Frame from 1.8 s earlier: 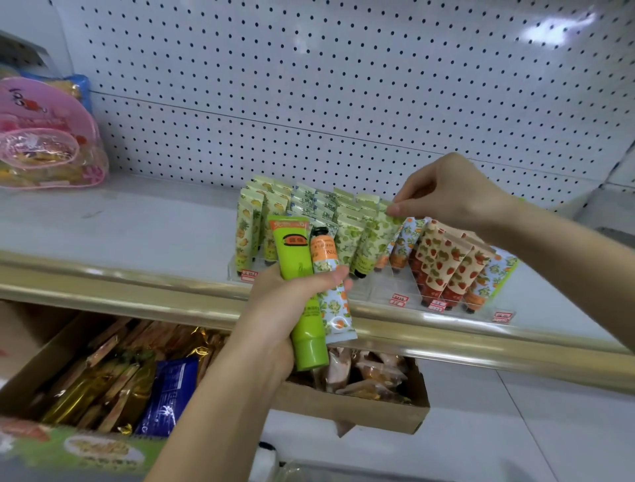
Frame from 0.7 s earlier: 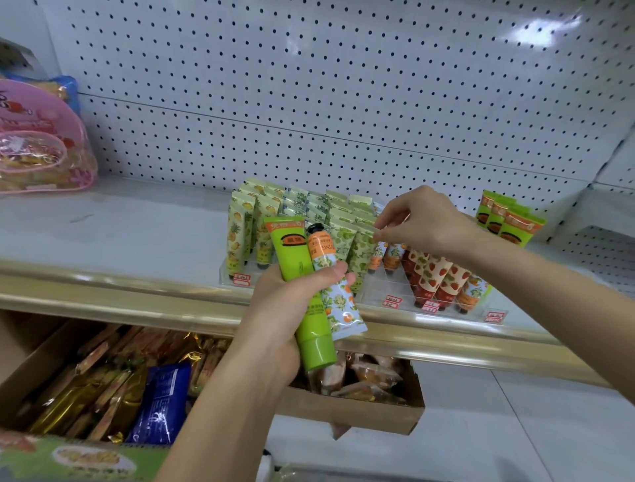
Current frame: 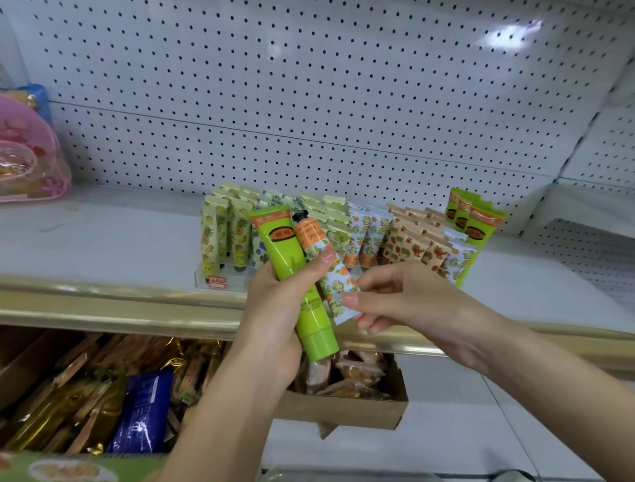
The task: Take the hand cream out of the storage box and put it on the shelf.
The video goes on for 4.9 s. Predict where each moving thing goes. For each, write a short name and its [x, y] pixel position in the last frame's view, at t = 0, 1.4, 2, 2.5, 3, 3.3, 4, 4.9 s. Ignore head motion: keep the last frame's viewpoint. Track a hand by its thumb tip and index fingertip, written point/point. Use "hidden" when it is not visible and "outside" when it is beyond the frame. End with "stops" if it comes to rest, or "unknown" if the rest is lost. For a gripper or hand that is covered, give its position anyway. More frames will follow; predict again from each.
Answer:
blue orange-print hand cream tube: [326, 268] [381, 240] [374, 248] stops
large bright green hand cream tube: [296, 283] [310, 303] [312, 298] [340, 298] [481, 344] [527, 294] [513, 252] [485, 256]
left hand: [336, 254]/[331, 248] [341, 262]/[342, 279] [343, 257]/[342, 279] [368, 255]/[379, 275] [508, 321]/[503, 334] [446, 318]/[420, 289] [415, 346]/[375, 276] [424, 350]/[375, 275]
right hand: [335, 299]/[342, 306] [384, 213]/[395, 217] [373, 224]/[385, 226] [385, 194]/[396, 205] [480, 293]/[474, 299] [534, 249]/[522, 255] [522, 215]/[525, 221] [502, 227]/[506, 227]

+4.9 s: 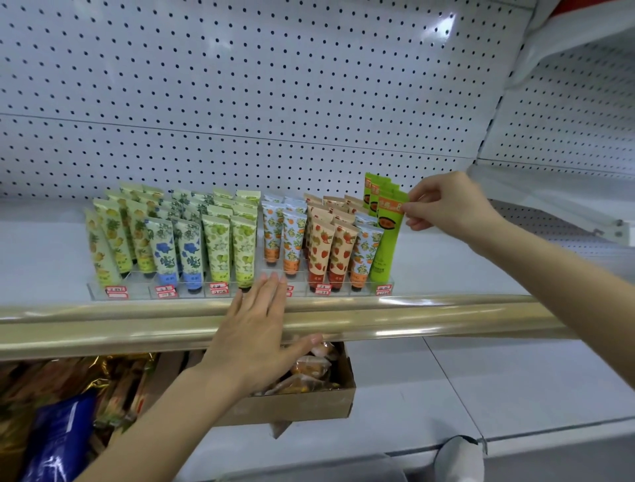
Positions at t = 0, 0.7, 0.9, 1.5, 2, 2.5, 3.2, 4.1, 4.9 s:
left hand: [323, 335]/[287, 267] [320, 335]/[286, 270] [313, 331]/[284, 270] [328, 437]/[312, 349] outside outside outside stops
right hand: [403, 207]/[407, 207] [410, 208]/[415, 214] [412, 213]/[416, 220] [357, 444]/[348, 355] outside outside outside outside outside

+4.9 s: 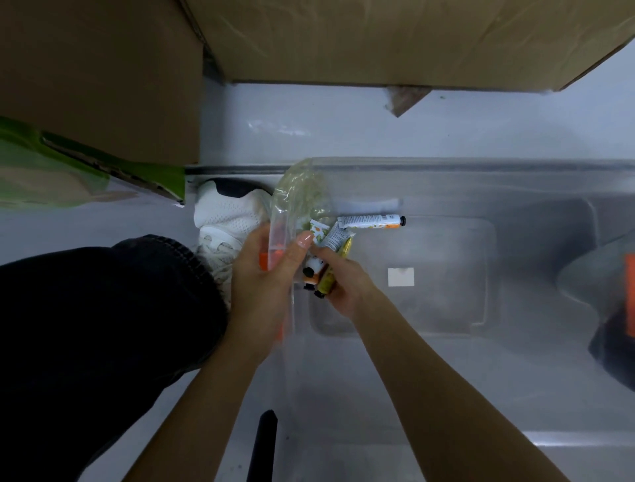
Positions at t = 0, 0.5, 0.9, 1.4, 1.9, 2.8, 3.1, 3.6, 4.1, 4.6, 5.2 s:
yellow-green pineapple hand cream tube: [334, 268] [395, 285] [447, 386] [503, 436] [527, 429] hidden hidden hidden hidden hidden hidden
blue orange-print hand cream tube: [327, 248] [375, 276] [392, 432] [379, 424] hidden hidden hidden hidden hidden hidden hidden
blue orange-print hand cream tube: [316, 244] [347, 281] outside outside hidden hidden hidden hidden hidden hidden hidden
left hand: [304, 234]/[295, 216] [260, 195]/[271, 181] [437, 293]/[418, 274] [402, 283]/[407, 241] unknown
right hand: [305, 249]/[305, 257] [343, 289]/[335, 271] [353, 417]/[317, 369] outside/[360, 394] unknown

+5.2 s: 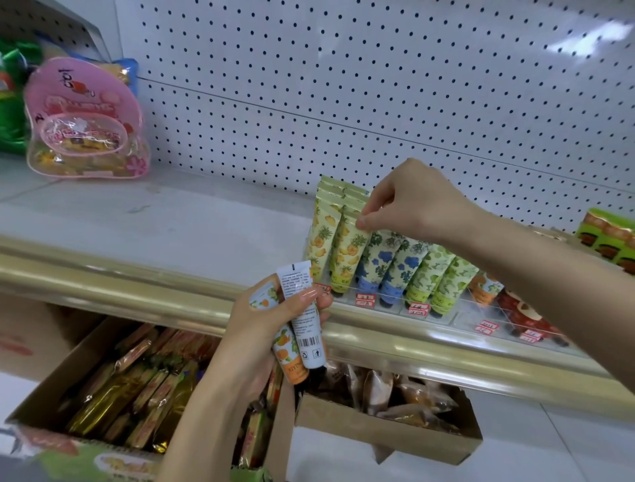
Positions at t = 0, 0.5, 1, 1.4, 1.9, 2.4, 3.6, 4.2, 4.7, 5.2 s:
blue orange-print hand cream tube: [303, 315] [323, 327] [439, 439] [533, 444] [536, 417] [590, 353] [493, 272] [488, 273] stops
blue orange-print hand cream tube: [280, 335] [299, 345] [404, 448] outside [498, 472] [470, 424] [429, 389] [434, 389] [435, 389] [443, 385]
left hand: [315, 296]/[319, 284] [336, 309]/[338, 291] [488, 441]/[457, 390] [529, 438]/[551, 460] [582, 456]/[554, 431] [512, 378]/[518, 376] [457, 338]/[478, 357] [461, 340]/[482, 360] [462, 339]/[483, 361] [465, 334]/[492, 348]
right hand: [355, 222]/[362, 223] [369, 248]/[373, 245] [449, 380]/[457, 388] [585, 399]/[566, 390] [553, 380]/[541, 356] [595, 309]/[613, 308] [494, 242]/[511, 247] [488, 240]/[503, 246] [488, 239]/[498, 244] [513, 238]/[517, 238]

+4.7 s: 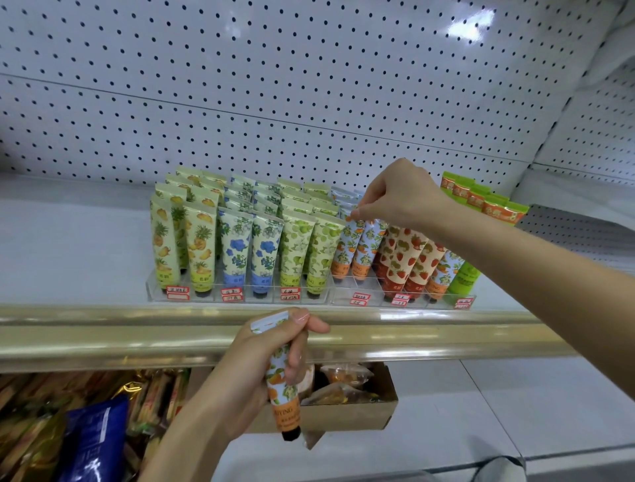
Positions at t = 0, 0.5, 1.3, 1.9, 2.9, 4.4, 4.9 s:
blue orange-print hand cream tube: [280, 375] [291, 368] [341, 394] [419, 294] [382, 251] [379, 258] [379, 258]
left hand: [310, 317]/[331, 335] [315, 311]/[341, 320] [345, 314]/[396, 322] [338, 323]/[329, 294] [362, 339]/[340, 301] [374, 396]/[339, 337] outside
right hand: [346, 213]/[358, 215] [362, 208]/[368, 207] [335, 396]/[349, 407] [409, 296]/[410, 279] [385, 231]/[398, 227] [397, 324]/[392, 258] outside

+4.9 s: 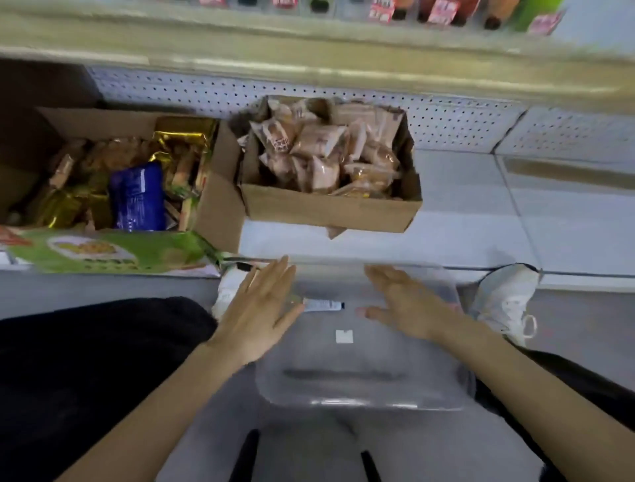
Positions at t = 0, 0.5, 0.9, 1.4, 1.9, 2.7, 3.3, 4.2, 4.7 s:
blue orange-print hand cream tube: [321, 305] [321, 305] [318, 301] [318, 303] [299, 268] [381, 172] outside outside outside
left hand: [304, 301]/[293, 262] [289, 298]/[269, 268] [288, 295]/[272, 267] [289, 294]/[278, 268] [303, 271]/[312, 265] [378, 191]/[379, 182] [335, 3]/outside [325, 66]/[311, 6] [324, 63]/[310, 2]
right hand: [354, 307]/[364, 261] [329, 325]/[339, 315] [331, 306]/[339, 295] [329, 317]/[334, 316] [315, 290]/[301, 298] [398, 130]/[401, 133] outside outside outside

